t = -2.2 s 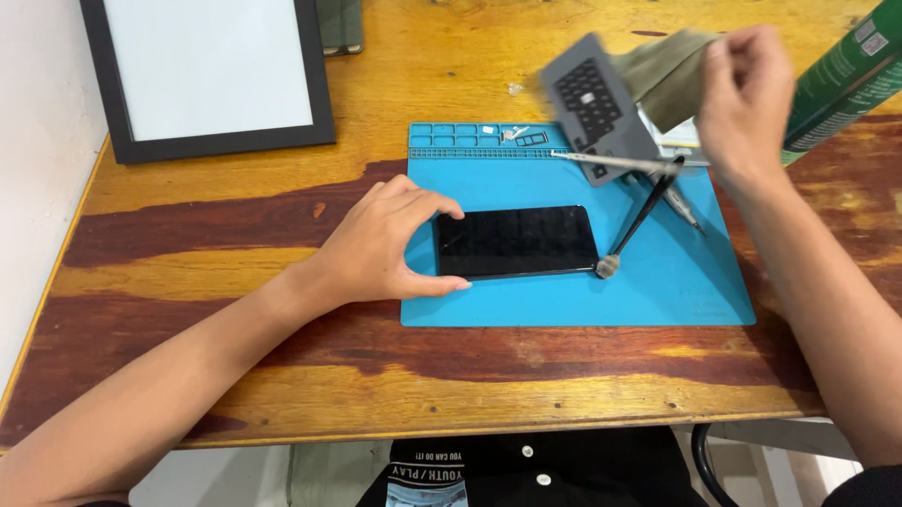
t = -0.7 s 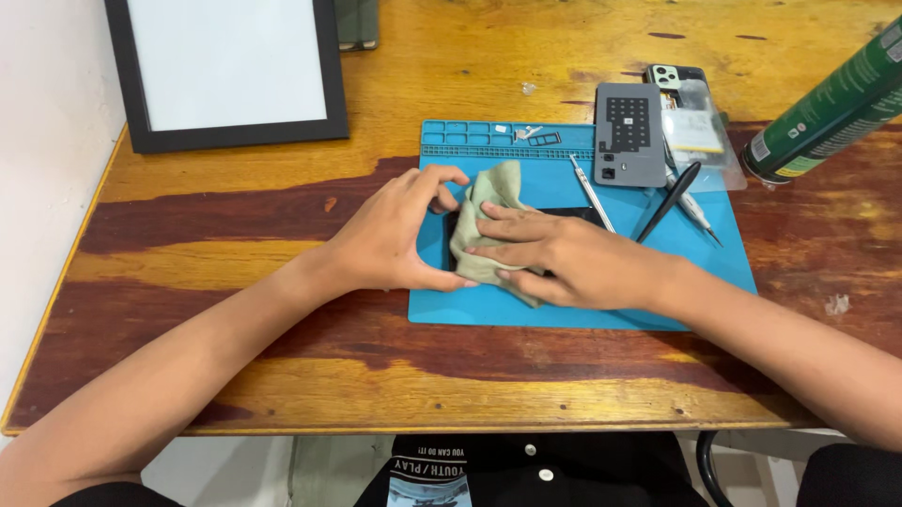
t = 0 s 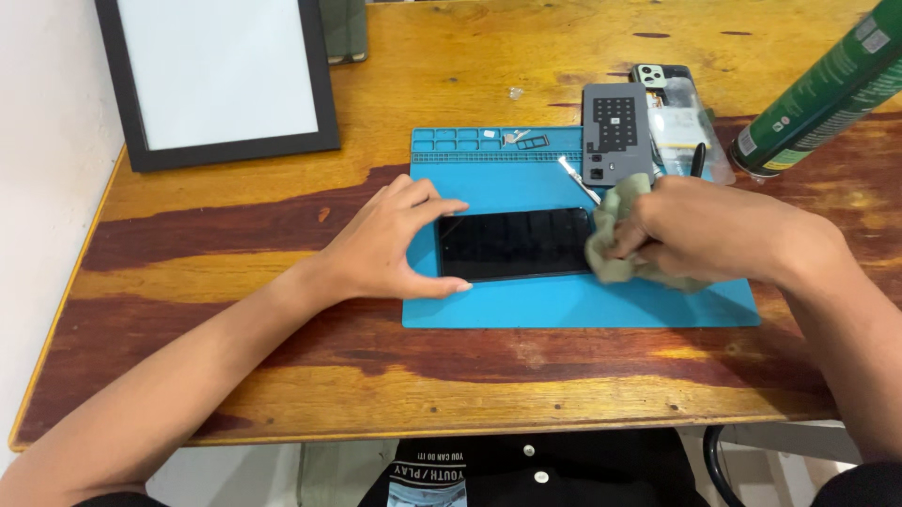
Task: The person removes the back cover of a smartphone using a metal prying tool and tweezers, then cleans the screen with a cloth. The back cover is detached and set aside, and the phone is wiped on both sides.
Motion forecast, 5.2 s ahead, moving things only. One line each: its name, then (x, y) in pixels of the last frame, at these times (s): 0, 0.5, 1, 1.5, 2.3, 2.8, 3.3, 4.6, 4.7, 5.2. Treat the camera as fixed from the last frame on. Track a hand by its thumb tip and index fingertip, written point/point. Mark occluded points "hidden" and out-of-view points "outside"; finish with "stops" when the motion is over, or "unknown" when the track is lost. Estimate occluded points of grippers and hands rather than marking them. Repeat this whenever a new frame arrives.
black smartphone: (516, 244) (511, 249) (511, 251) (514, 251) (529, 251) (517, 257) (503, 234) (443, 240) stops
olive green cloth: (629, 234) (525, 208) (506, 227) (545, 221) (548, 233) (560, 242) (571, 237) (577, 156) (516, 175) (443, 241)
black cleaning brush: (696, 169) (699, 211) stops
left hand: (459, 293)/(461, 210) (465, 294)/(455, 216) (468, 296)/(444, 216) (463, 299)/(449, 220) (481, 298)/(463, 219) (471, 304)/(439, 228) (470, 301)/(458, 171) (363, 169)/(495, 207) (362, 167)/(492, 207) (378, 165)/(488, 207)
right hand: (641, 264)/(605, 261) (537, 242)/(507, 222) (507, 292)/(479, 235) (533, 263)/(540, 241) (490, 256)/(520, 219) (513, 230)/(549, 223) (535, 185)/(550, 238) (583, 179)/(609, 118) (514, 209)/(546, 149) (445, 288)/(399, 242)

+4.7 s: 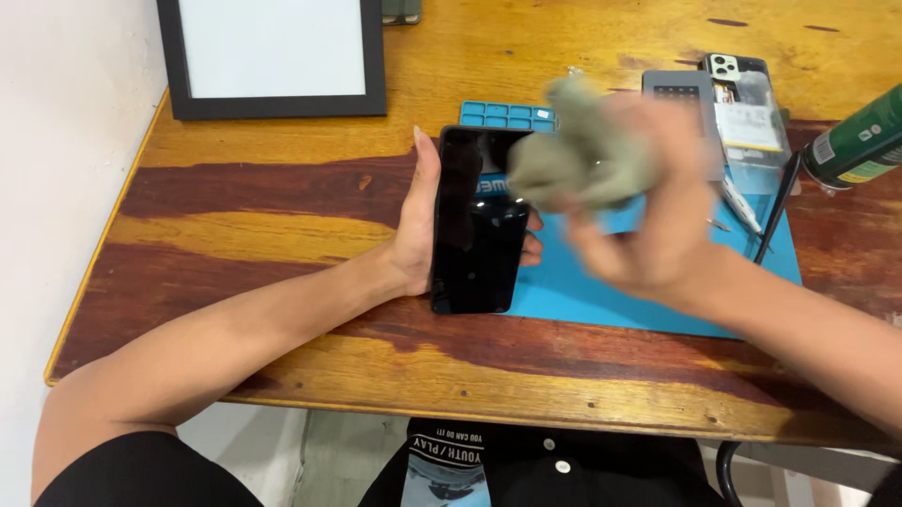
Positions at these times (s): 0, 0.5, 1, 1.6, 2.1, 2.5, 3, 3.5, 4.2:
black smartphone: (482, 220) (476, 216) (480, 219) (479, 229) (538, 240) (546, 240) (552, 244) (544, 235) (548, 234)
olive green cloth: (581, 152) (487, 218) (481, 198) (464, 248) (567, 233) (592, 230) (525, 237) (547, 241) (569, 266)
left hand: (407, 131)/(540, 186) (422, 130)/(532, 185) (407, 142)/(500, 147) (433, 134)/(529, 165) (501, 205)/(491, 157) (496, 201)/(514, 184) (470, 167)/(527, 183) (462, 161)/(519, 178) (474, 159)/(525, 167)
right hand: (570, 189)/(624, 125) (483, 267)/(441, 214) (498, 225)/(471, 163) (471, 337)/(447, 238) (640, 314)/(533, 204) (654, 252)/(590, 206) (539, 286)/(491, 212) (578, 276)/(508, 225) (598, 302)/(550, 244)

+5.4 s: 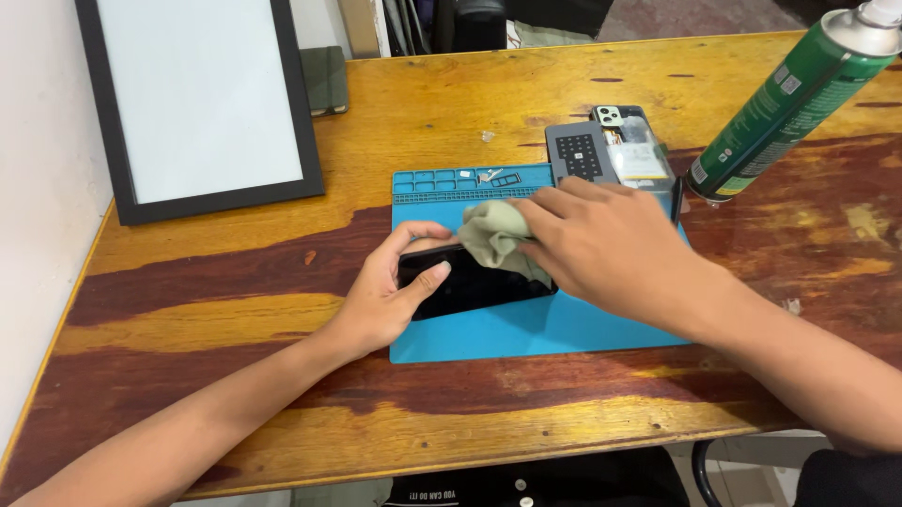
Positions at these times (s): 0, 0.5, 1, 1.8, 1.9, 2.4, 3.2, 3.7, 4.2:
olive green cloth: (502, 237) (489, 240) (522, 233) (568, 226) (549, 202) (487, 240) (532, 242) (563, 235) (568, 234)
left hand: (449, 267)/(451, 238) (436, 251)/(443, 235) (437, 249)/(446, 237) (436, 249)/(443, 235) (438, 249)/(446, 234) (438, 246)/(446, 236) (444, 247)/(451, 239) (439, 250)/(449, 239) (438, 254)/(449, 244)
right hand: (523, 247)/(528, 208) (495, 256)/(501, 225) (535, 244)/(517, 229) (558, 232)/(541, 218) (544, 212)/(531, 191) (503, 249)/(489, 221) (541, 246)/(512, 222) (575, 237)/(544, 218) (579, 230)/(549, 212)

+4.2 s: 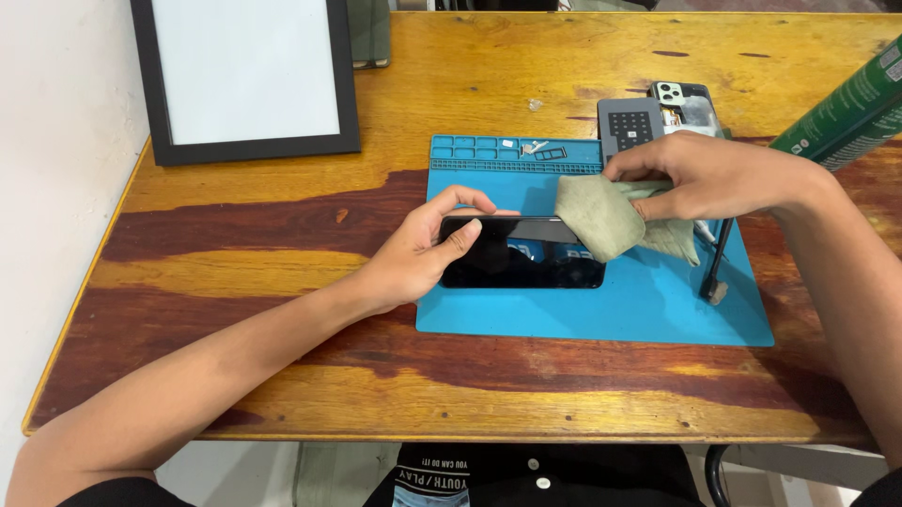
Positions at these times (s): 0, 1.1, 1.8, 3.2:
olive green cloth: (617, 218) (542, 227) (556, 195) (620, 174)
left hand: (482, 227)/(494, 218) (474, 222)/(487, 213) (472, 220)/(486, 208) (468, 211)/(484, 207)
right hand: (632, 214)/(599, 194) (559, 231)/(531, 192) (558, 210)/(559, 163) (644, 181)/(621, 104)

